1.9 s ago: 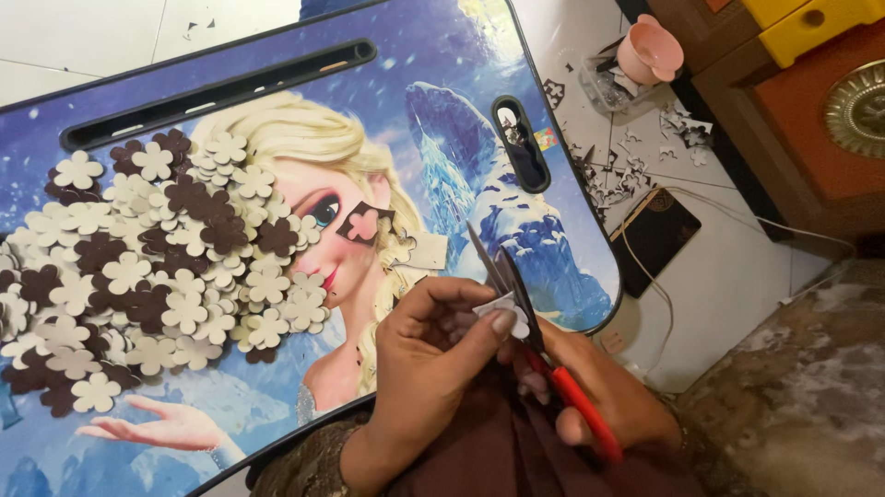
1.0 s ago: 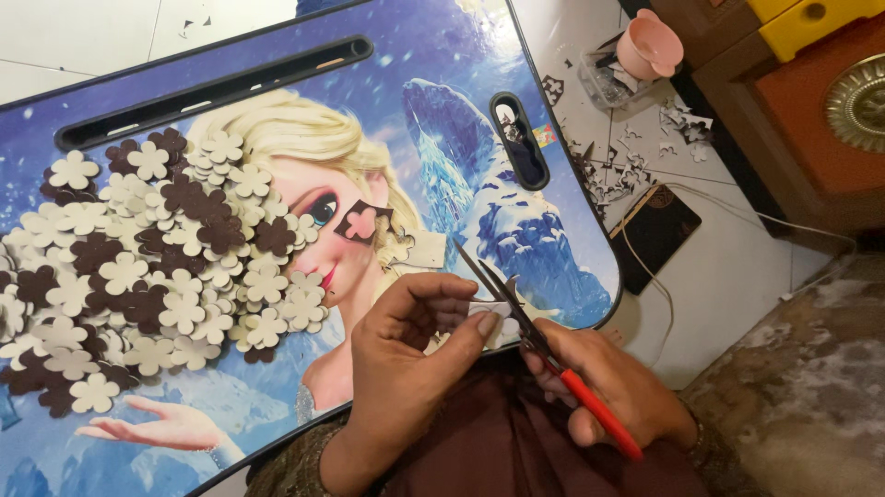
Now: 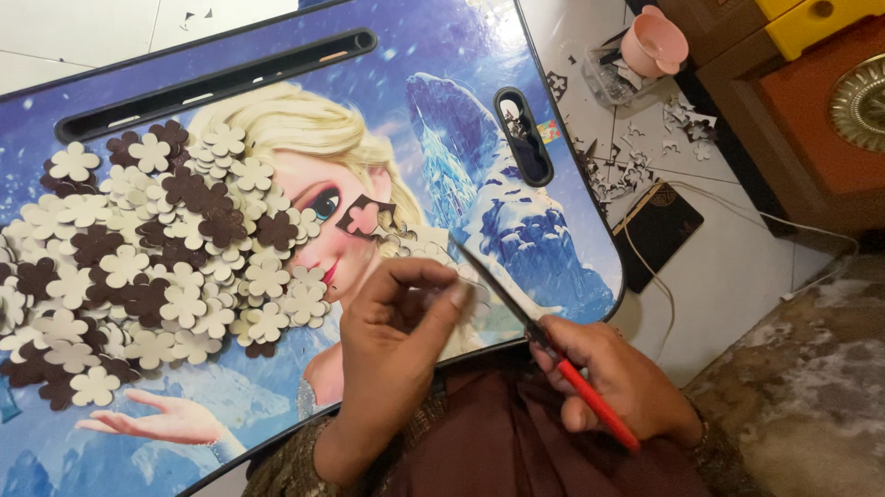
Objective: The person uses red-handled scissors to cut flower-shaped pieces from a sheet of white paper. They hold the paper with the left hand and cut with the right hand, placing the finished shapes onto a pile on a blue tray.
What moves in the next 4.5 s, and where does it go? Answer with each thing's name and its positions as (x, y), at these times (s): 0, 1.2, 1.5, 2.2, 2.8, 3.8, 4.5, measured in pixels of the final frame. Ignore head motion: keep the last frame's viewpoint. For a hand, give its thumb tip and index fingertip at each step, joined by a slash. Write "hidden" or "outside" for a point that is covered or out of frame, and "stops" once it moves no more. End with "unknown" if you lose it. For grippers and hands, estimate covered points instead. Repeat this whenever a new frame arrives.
red-handled scissors: (539, 335) (381, 170) (434, 173) (417, 195) (391, 212) (319, 221) (319, 221)
small white paper flower: (460, 294) (339, 136) (394, 138) (372, 152) (329, 157) (298, 201) (296, 196)
left hand: (459, 294)/(451, 279) (335, 149)/(323, 126) (395, 158)/(382, 135) (360, 166)/(345, 139) (313, 166)/(290, 134) (301, 196)/(296, 198) (286, 199)/(281, 187)
right hand: (575, 417)/(557, 373) (371, 203)/(383, 200) (441, 211)/(437, 216) (421, 230)/(433, 234) (393, 258)/(421, 245) (304, 241)/(315, 226) (300, 260)/(319, 234)

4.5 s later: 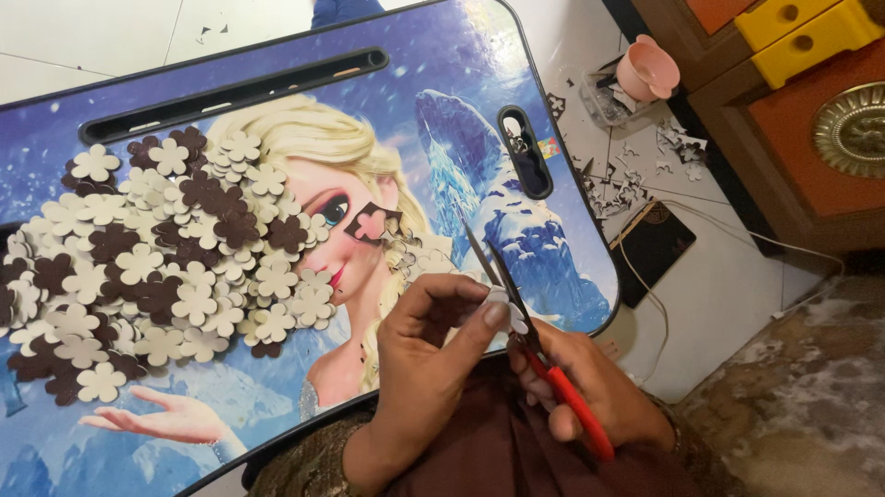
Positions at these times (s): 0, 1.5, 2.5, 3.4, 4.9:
red-handled scissors: (531, 341) (568, 373) (573, 384) (591, 379) (608, 402)
small white paper flower: (506, 312) (538, 359) (527, 357) (526, 338) (581, 381)
left hand: (495, 317)/(483, 298) (530, 358)/(517, 333) (524, 353)/(505, 329) (529, 348)/(521, 306) (577, 392)/(563, 357)
right hand: (571, 424)/(495, 340) (612, 445)/(555, 393) (615, 455)/(583, 406) (621, 440)/(574, 393) (636, 452)/(600, 415)

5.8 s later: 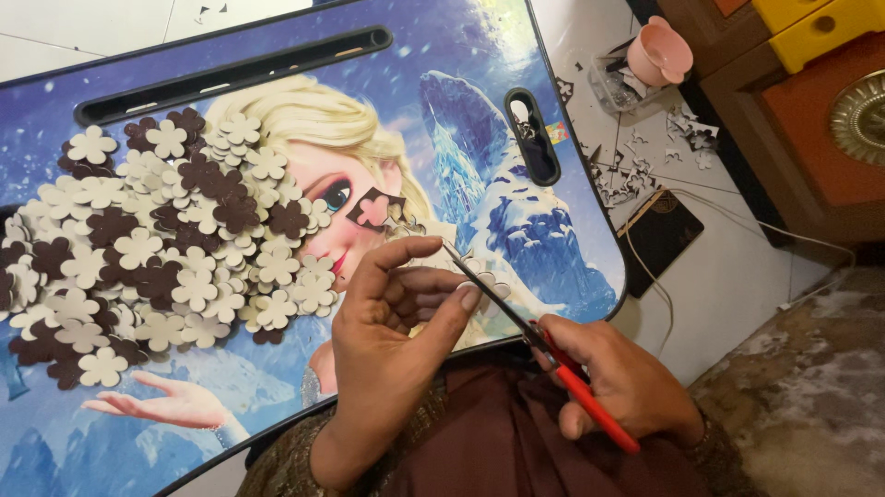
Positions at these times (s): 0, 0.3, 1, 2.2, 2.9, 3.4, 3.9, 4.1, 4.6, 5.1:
red-handled scissors: (536, 340) (562, 354) (587, 376) (632, 418) (620, 385) (602, 390) (603, 368) (599, 367) (573, 375) (557, 373)
small white paper flower: (480, 291) (528, 326) (575, 363) (622, 415) (606, 380) (589, 388) (573, 371) (568, 372) (544, 368) (532, 367)
left hand: (465, 297)/(432, 243) (517, 332)/(484, 280) (573, 366)/(565, 359) (619, 412)/(614, 403) (605, 377)/(602, 373) (588, 383)/(585, 378) (572, 375)/(565, 361) (564, 377)/(557, 364) (544, 369)/(543, 361) (535, 366)/(528, 351)
right hand: (567, 429)/(552, 367) (604, 428)/(545, 363) (617, 423)/(550, 354) (656, 457)/(612, 410) (642, 415)/(603, 374) (622, 423)/(597, 392) (599, 395)/(606, 372) (589, 386)/(604, 372) (570, 396)/(575, 375) (555, 389)/(566, 375)

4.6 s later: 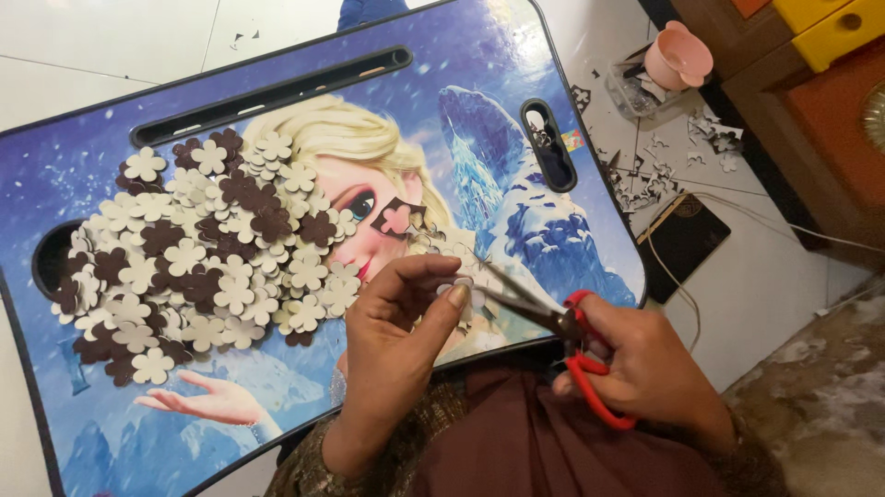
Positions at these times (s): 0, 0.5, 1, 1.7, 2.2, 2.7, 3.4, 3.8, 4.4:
red-handled scissors: (564, 324) (522, 324) (596, 312) (649, 224) (622, 212) (613, 213) (632, 227) (615, 224) (503, 68)
small white paper flower: (458, 290) (431, 294) (445, 250) (382, 182) (282, 176) hidden hidden hidden hidden
left hand: (458, 290)/(455, 266) (440, 289)/(421, 247) (451, 259)/(419, 193) (376, 202)/(323, 132) (246, 187)/(124, 120) (295, 279)/(241, 227) (412, 305)/(398, 249) (413, 237)/(410, 194) (380, 202)/(370, 118)
right hand: (554, 388)/(571, 325) (512, 368)/(547, 330) (592, 388)/(656, 328) (617, 272)/(698, 261) (609, 263)/(670, 234) (597, 268)/(658, 240) (622, 276)/(681, 248) (608, 275)/(673, 252) (494, 120)/(556, 62)

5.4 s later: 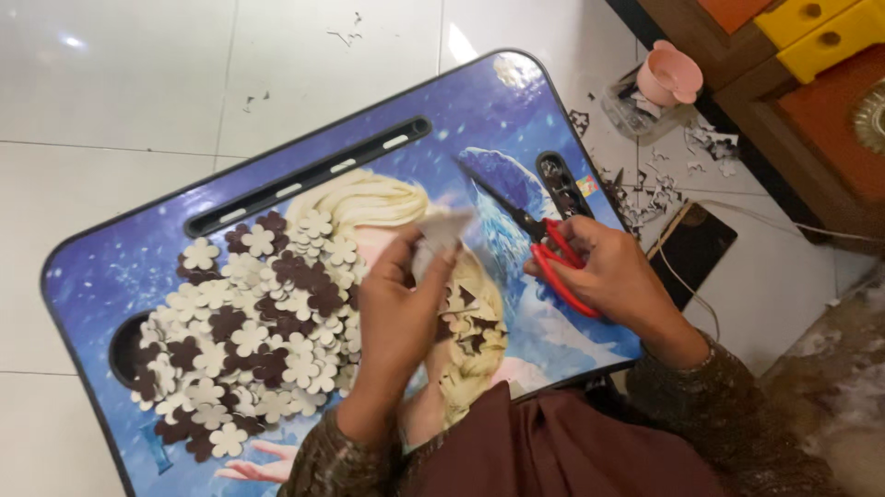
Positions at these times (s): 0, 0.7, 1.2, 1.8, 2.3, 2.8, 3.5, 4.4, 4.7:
red-handled scissors: (534, 229) (393, 213) (406, 152) (410, 152) (409, 146) (408, 149) (404, 172) (397, 159) (398, 164)
white paper sheet with flower outlines: (440, 237) (348, 141) (377, 162) (388, 166) (383, 151) (366, 134) (387, 131) (386, 143) (380, 147)
left hand: (449, 253)/(437, 226) (330, 186)/(304, 157) (353, 154)/(326, 113) (361, 172)/(352, 108) (362, 178)/(371, 160) (317, 147)/(267, 94) (346, 154)/(319, 125) (353, 161)/(325, 133) (337, 163)/(305, 129)
right hand: (530, 264)/(554, 254) (421, 273)/(372, 199) (443, 173)/(396, 142) (420, 195)/(409, 133) (428, 175)/(396, 177) (416, 186)/(396, 168) (418, 210)/(393, 173) (413, 179)/(371, 172) (428, 186)/(388, 200)

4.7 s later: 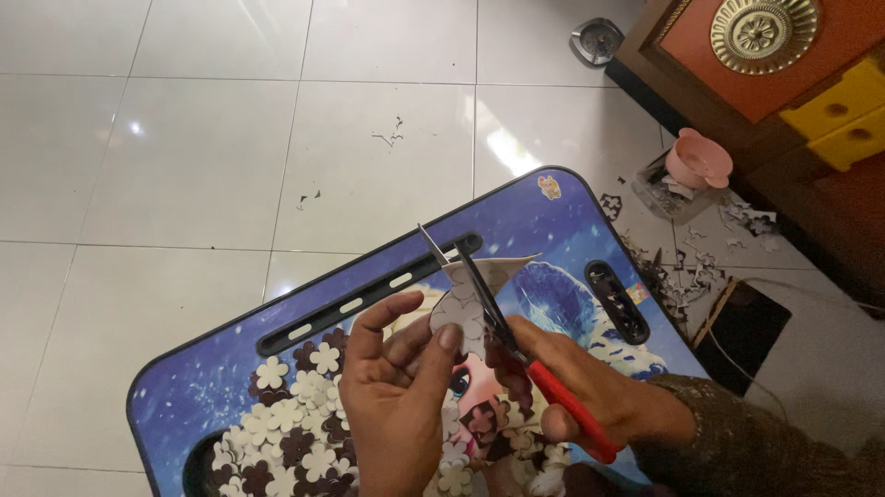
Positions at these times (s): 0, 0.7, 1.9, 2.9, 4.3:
white paper sheet with flower outlines: (470, 297) (467, 301) (440, 324) (441, 336) (478, 319)
left hand: (447, 334)/(415, 298) (441, 334)/(411, 297) (403, 327)/(361, 285) (435, 357)/(365, 270) (455, 332)/(443, 322)
right hand: (566, 410)/(484, 355) (552, 413)/(488, 352) (537, 439)/(485, 360) (555, 441)/(485, 356) (573, 414)/(463, 343)

